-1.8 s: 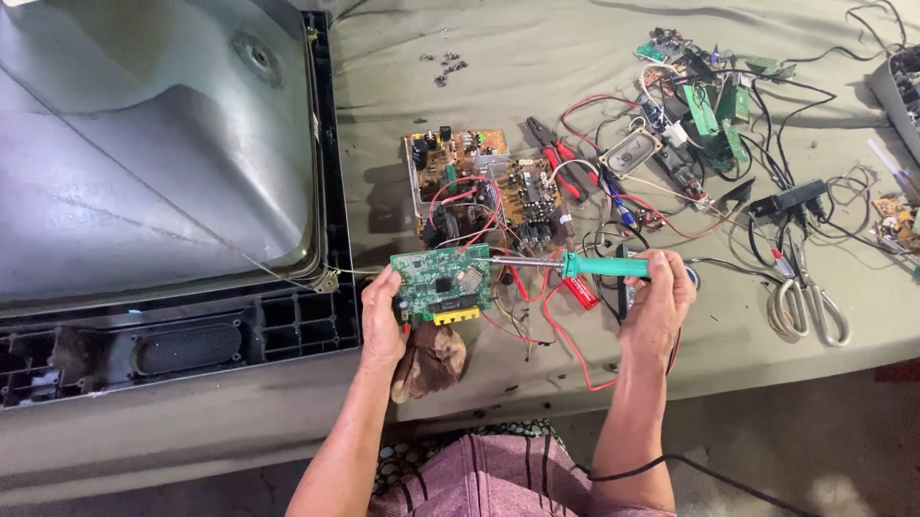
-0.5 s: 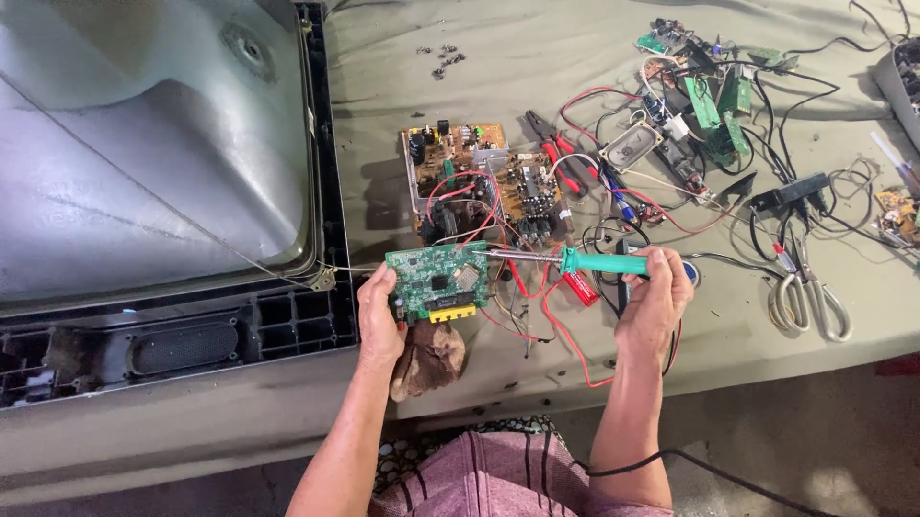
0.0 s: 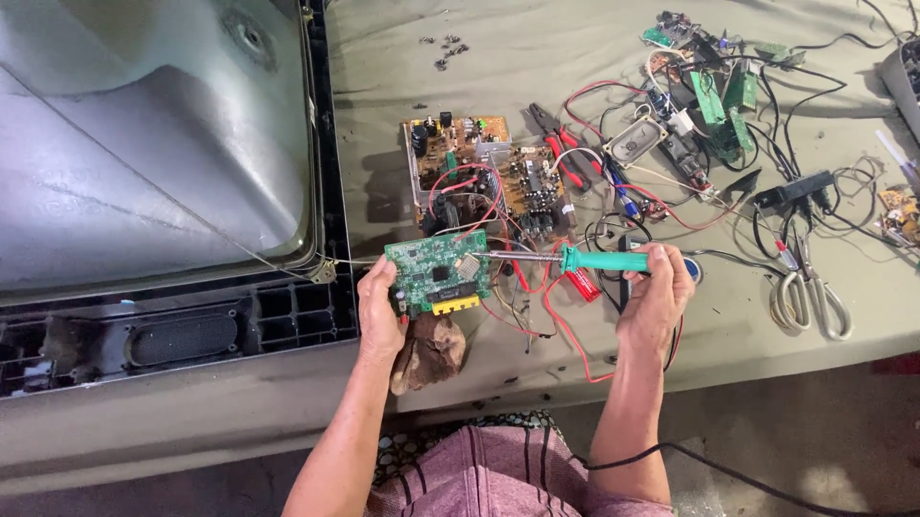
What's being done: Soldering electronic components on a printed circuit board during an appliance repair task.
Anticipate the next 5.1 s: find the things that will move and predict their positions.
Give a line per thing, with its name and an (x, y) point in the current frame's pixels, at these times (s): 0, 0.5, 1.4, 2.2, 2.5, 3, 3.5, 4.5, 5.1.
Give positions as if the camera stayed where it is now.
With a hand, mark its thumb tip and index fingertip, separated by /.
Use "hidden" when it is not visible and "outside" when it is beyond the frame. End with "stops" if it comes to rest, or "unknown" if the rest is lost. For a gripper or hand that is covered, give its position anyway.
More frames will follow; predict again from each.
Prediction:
soldering iron with teal handle: (571, 258) (579, 267) (565, 274) (559, 285) (548, 287) (551, 288) (545, 288) (552, 288) (569, 286)
left hand: (392, 268)/(386, 256) (389, 265)/(383, 255) (408, 273)/(397, 259) (409, 277)/(400, 263) (410, 281)/(403, 263) (409, 283)/(406, 263) (410, 285)/(409, 266) (410, 283)/(410, 265) (406, 279)/(399, 264)
right hand: (658, 249)/(646, 252) (665, 253)/(649, 259) (650, 259)/(632, 266) (643, 269)/(625, 273) (632, 267)/(616, 273) (633, 267)/(618, 274) (625, 267)/(609, 273) (635, 270)/(619, 275) (652, 270)/(636, 276)

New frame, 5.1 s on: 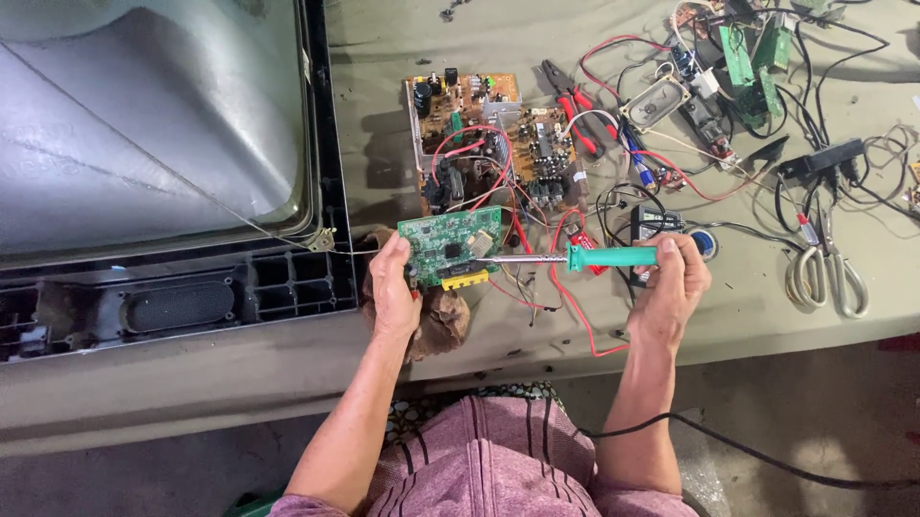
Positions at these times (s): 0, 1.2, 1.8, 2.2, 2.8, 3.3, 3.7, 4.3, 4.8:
soldering iron with teal handle: (576, 257) (588, 258) (588, 257) (600, 257) (540, 258) (526, 255) (528, 254) (526, 262) (523, 264)
right hand: (667, 242)/(649, 247) (681, 245)/(664, 250) (681, 244)/(662, 250) (694, 246)/(678, 252) (630, 240)/(611, 245) (613, 240)/(596, 243) (616, 239)/(598, 244) (612, 242)/(592, 247) (607, 241)/(589, 248)

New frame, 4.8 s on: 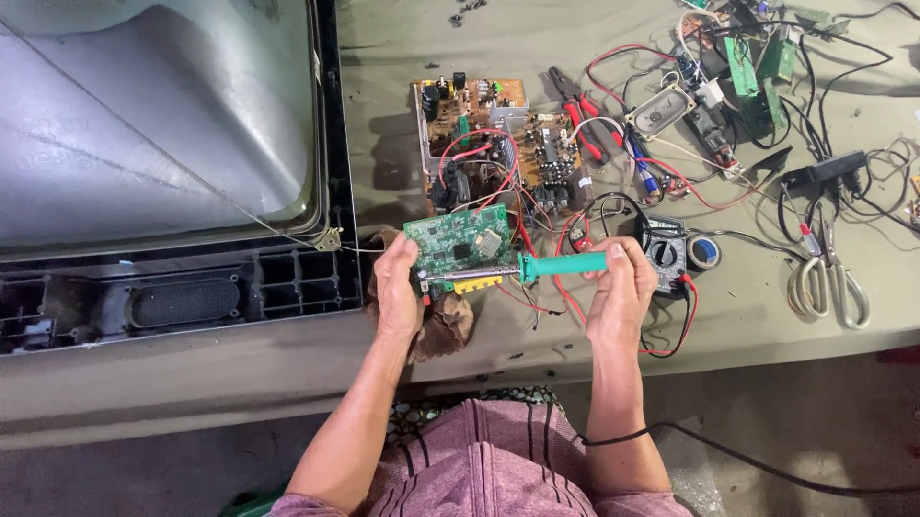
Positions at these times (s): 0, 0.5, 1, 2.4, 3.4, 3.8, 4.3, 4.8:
left hand: (411, 252)/(407, 234) (411, 252)/(407, 234) (412, 256)/(415, 235) (416, 255)/(425, 233) stops

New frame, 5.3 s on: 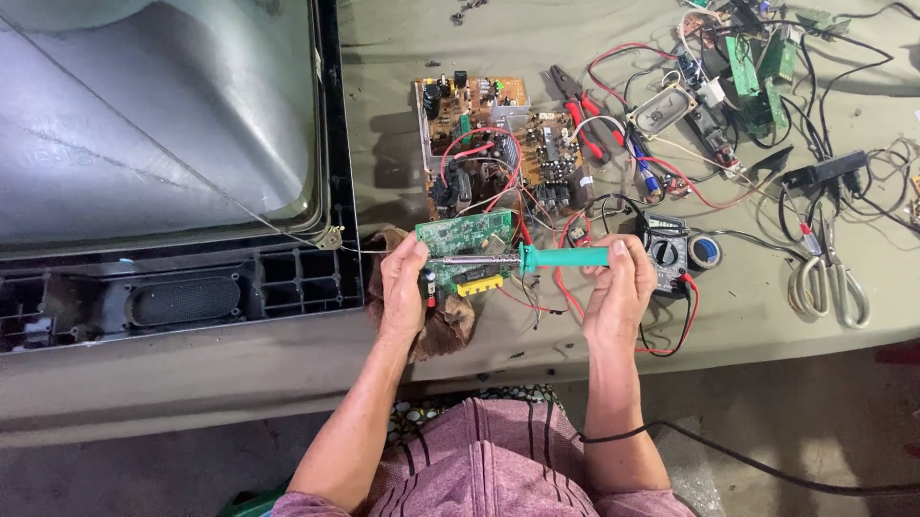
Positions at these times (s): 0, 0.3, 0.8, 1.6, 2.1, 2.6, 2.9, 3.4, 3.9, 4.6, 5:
right hand: (615, 243)/(599, 248) (622, 243)/(604, 249) (623, 242)/(605, 245) (621, 242)/(603, 246) (622, 245)/(605, 246) (630, 243)/(612, 246) (630, 243)/(613, 246) (629, 242)/(611, 245) (636, 244)/(616, 248) (632, 240)/(610, 245) (630, 239)/(609, 245)

